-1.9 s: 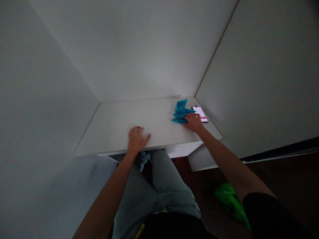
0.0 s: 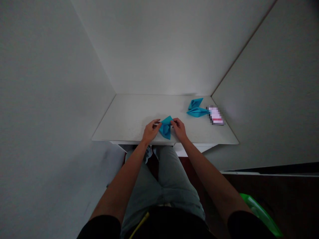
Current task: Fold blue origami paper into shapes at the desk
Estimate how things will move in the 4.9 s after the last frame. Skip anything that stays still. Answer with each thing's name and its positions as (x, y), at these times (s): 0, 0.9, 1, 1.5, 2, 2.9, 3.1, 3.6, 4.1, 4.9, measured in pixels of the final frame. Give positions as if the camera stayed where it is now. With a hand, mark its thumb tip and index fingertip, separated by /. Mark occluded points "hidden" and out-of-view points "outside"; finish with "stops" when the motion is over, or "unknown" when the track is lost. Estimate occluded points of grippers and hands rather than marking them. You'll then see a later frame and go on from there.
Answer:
blue origami paper: (166, 127) (160, 125) (159, 126) (160, 126) (162, 124) (168, 122) (168, 123) (150, 126) (119, 121) (117, 122)
blue origami paper: (197, 113) (197, 113) (197, 113) (197, 113) (197, 113) (197, 113) (197, 113) (197, 113) (197, 113) (174, 117)
left hand: (161, 123)/(161, 120) (156, 121)/(160, 121) (154, 120)/(158, 125) (153, 120)/(154, 126) (155, 120)/(155, 127) (150, 116)/(151, 123) (147, 116)/(147, 122) (143, 124)/(141, 115) (129, 125)/(119, 120) (164, 125)/(159, 116)
right hand: (170, 120)/(171, 123) (159, 123)/(156, 122) (159, 125)/(157, 122) (160, 121)/(163, 121) (166, 114)/(167, 117) (190, 109)/(192, 112) (190, 105)/(192, 107) (159, 131)/(156, 125) (191, 119)/(191, 115) (179, 120)/(177, 118)

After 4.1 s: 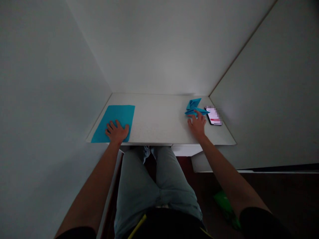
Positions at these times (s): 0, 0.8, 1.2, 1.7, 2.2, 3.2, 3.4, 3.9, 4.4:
blue origami paper: (197, 112) (172, 117) (157, 125) (158, 130) (162, 133) (163, 129) (164, 130) (160, 129) (165, 130)
left hand: (125, 125)/(115, 121) (162, 126)/(156, 117) (152, 121)/(154, 127) (155, 123)/(158, 120) (158, 125)/(160, 121) (162, 124)/(162, 120) (162, 123)/(162, 121) (157, 119)/(157, 120) (159, 117)/(158, 120)
right hand: (189, 119)/(189, 116) (177, 121)/(175, 118) (162, 125)/(159, 123) (160, 126)/(161, 126) (163, 123)/(163, 124) (171, 120)/(171, 124) (170, 120)/(171, 124) (162, 125)/(164, 123) (164, 124)/(165, 121)

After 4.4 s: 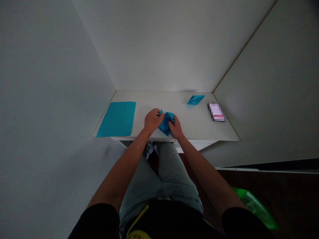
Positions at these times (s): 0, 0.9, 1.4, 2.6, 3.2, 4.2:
blue origami paper: (166, 123) (171, 121) (164, 121) (163, 120) stops
left hand: (162, 113)/(161, 116) (166, 124)/(163, 121) (159, 119)/(158, 116) (154, 114)/(154, 114) (153, 116)/(152, 114) (161, 126)/(159, 125)
right hand: (167, 120)/(167, 117) (173, 116)/(172, 116) (169, 118)/(169, 119) (166, 123)/(167, 117) (170, 120)/(169, 117) (166, 121)/(167, 122)

